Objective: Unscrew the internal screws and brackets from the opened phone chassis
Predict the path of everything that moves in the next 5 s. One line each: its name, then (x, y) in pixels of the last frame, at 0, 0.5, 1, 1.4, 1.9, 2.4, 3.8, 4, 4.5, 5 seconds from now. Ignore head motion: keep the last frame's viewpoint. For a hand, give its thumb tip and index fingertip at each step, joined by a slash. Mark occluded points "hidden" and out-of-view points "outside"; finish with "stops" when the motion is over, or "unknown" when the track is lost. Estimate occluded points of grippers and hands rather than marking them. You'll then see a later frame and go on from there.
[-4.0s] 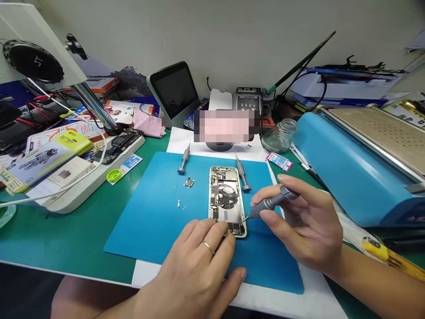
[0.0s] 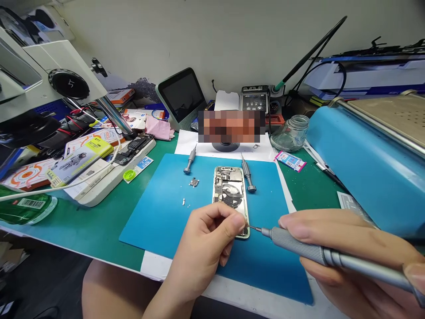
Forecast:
gray precision screwdriver: hidden hidden (326, 248) (327, 217) (320, 212) (318, 212) (315, 211) (315, 209) (315, 209) (316, 203)
left hand: (244, 209)/(241, 230) (245, 209)/(243, 229) (244, 210)/(244, 227) (241, 210)/(248, 209) (249, 218)/(256, 212) (247, 218)/(254, 212) (244, 215)/(248, 208) (243, 215)/(249, 208) (245, 217)/(251, 210) (234, 239)/(243, 221)

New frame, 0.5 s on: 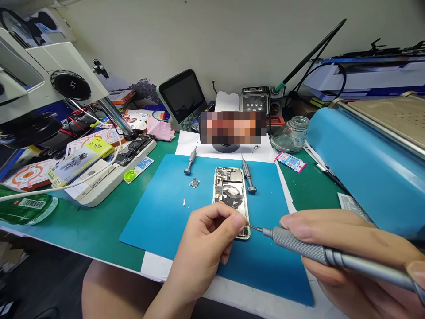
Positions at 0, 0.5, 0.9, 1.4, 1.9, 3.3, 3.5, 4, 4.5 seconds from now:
gray precision screwdriver: hidden (327, 248) (328, 217) (321, 213) (319, 212) (316, 212) (316, 210) (316, 210) (317, 204)
left hand: (245, 210)/(243, 230) (244, 210)/(245, 227) (242, 210)/(249, 209) (249, 219)/(256, 212) (247, 218)/(255, 213) (244, 215)/(249, 209) (243, 216)/(249, 209) (245, 217)/(252, 211) (235, 239)/(244, 221)

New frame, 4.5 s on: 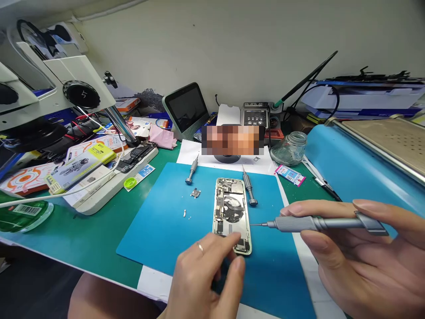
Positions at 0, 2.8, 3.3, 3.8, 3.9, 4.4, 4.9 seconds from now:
gray precision screwdriver: (319, 223) hidden hidden (251, 224) (255, 228) (253, 230) (259, 236)
left hand: (236, 256)/(245, 236) (239, 279)/(232, 241) (235, 271)/(231, 241) stops

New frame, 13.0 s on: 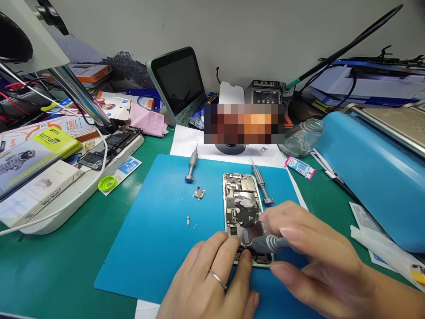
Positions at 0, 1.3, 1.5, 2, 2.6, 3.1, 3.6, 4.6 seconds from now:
gray precision screwdriver: (276, 243) (278, 250) (278, 244) (274, 245) (277, 245) (291, 243) (320, 230) hidden
left hand: (250, 281)/(248, 253) (256, 286)/(249, 252) (255, 286)/(249, 252) (255, 279)/(250, 251) (258, 289)/(250, 253) (260, 291)/(251, 253) (273, 317)/(259, 253) (261, 309)/(264, 259)
right hand: (275, 255)/(282, 231) (280, 256)/(282, 233) (282, 252)/(284, 230) (273, 250)/(272, 228) (274, 250)/(269, 230) (285, 249)/(326, 228) (304, 229)/(332, 186) unknown

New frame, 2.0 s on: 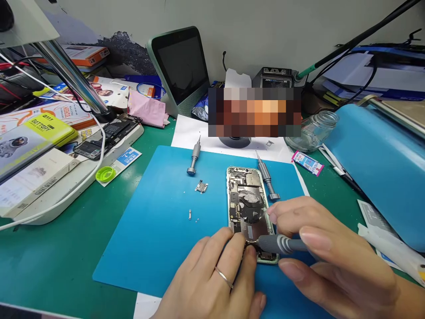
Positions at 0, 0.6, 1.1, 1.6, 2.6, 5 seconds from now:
gray precision screwdriver: (288, 245) (291, 245) (308, 243) (340, 230) hidden hidden
left hand: (262, 277)/(255, 247) (264, 286)/(255, 249) (265, 288)/(256, 250) (280, 315)/(264, 249) (266, 306)/(269, 255) unknown
right hand: (283, 249)/(293, 229) (284, 248)/(290, 231) (296, 247)/(367, 232) (317, 227)/(361, 182) unknown

